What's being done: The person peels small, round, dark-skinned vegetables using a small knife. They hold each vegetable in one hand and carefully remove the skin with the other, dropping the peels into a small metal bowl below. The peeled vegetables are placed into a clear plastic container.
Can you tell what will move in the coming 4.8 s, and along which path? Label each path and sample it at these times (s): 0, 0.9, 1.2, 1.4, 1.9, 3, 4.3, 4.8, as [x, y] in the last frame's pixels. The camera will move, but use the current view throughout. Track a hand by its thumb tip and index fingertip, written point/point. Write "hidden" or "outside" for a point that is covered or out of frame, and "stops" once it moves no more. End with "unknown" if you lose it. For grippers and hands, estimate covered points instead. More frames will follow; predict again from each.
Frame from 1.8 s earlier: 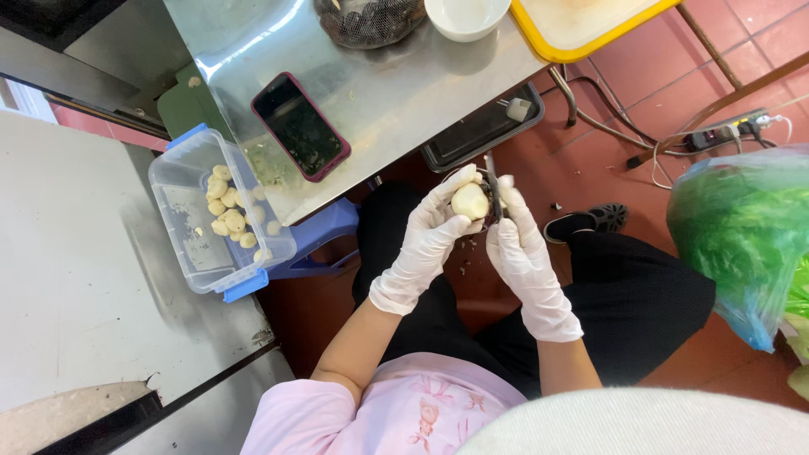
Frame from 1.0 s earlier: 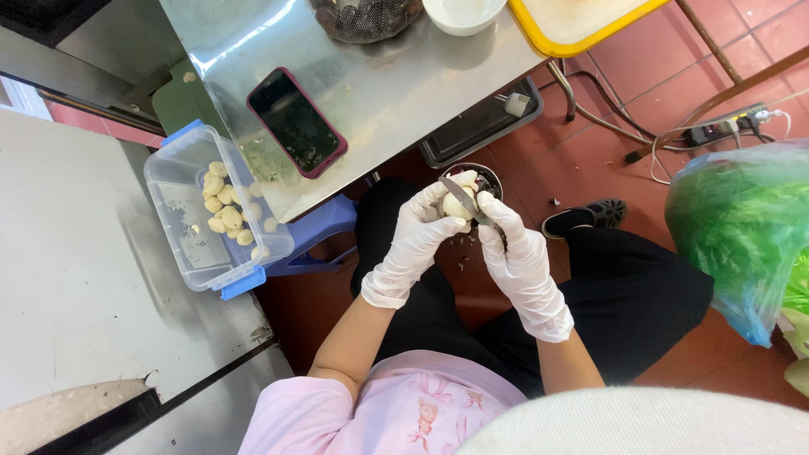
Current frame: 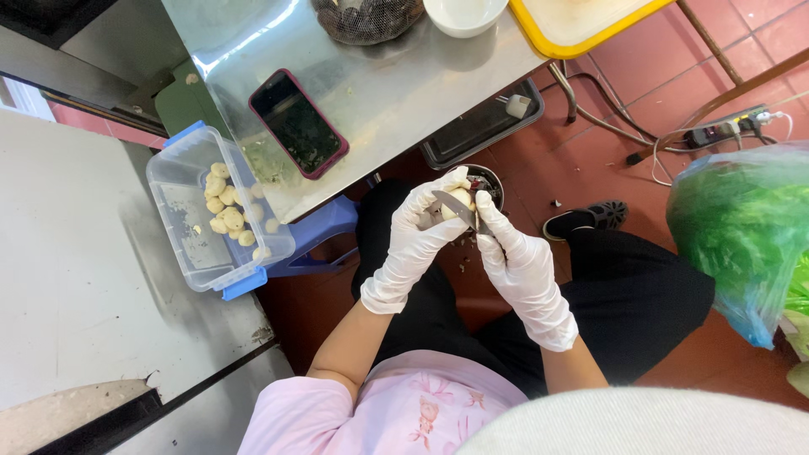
round partly peeled water chestnut: [456, 206] [469, 194] [457, 197] [455, 203] [455, 209] [457, 199] [463, 202] [463, 209]
small paring knife: [464, 212] [488, 180] [468, 202] [464, 210] [466, 214] [468, 204] [474, 209] [488, 217]
left hand: [467, 221]/[460, 180] [471, 211]/[474, 166] [467, 214]/[464, 170] [470, 225]/[459, 181] [465, 234]/[459, 172] [467, 220]/[456, 172] [473, 224]/[462, 180] [468, 226]/[469, 180]
right hand: [480, 234]/[484, 197] [498, 215]/[491, 200] [484, 228]/[486, 196] [479, 234]/[484, 195] [483, 238]/[486, 197] [480, 227]/[484, 191] [484, 231]/[492, 196] [496, 238]/[493, 206]

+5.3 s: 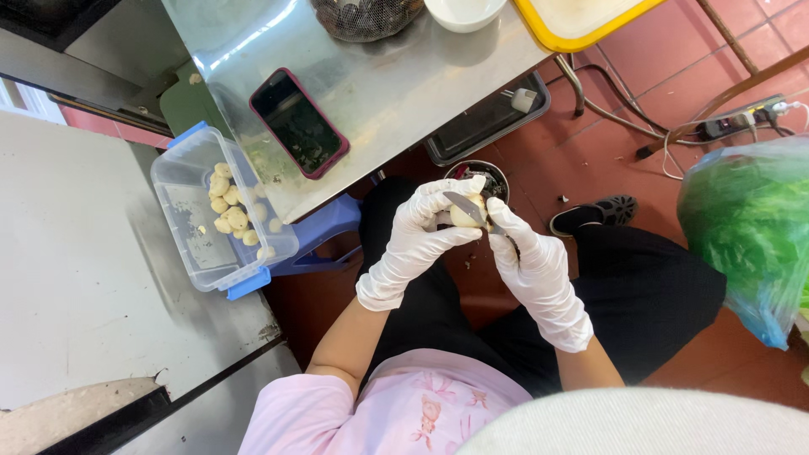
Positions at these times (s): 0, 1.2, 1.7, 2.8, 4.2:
round partly peeled water chestnut: [468, 211] [462, 198] [467, 204] [458, 194] [464, 199]
left hand: [476, 238]/[473, 191] [470, 217]/[461, 176] [472, 224]/[467, 186] [464, 209]/[455, 169] [470, 214]/[459, 180]
right hand: [490, 234]/[495, 204] [484, 229]/[488, 188] [487, 224]/[492, 187] [473, 227]/[481, 186] [484, 227]/[490, 189]

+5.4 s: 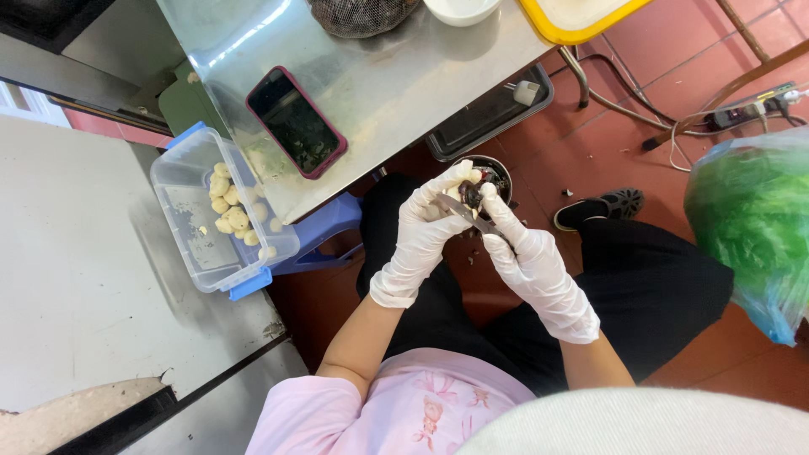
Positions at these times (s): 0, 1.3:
left hand: [475, 216]/[466, 170] [459, 214]/[440, 159]
right hand: [486, 239]/[491, 192] [503, 250]/[496, 216]

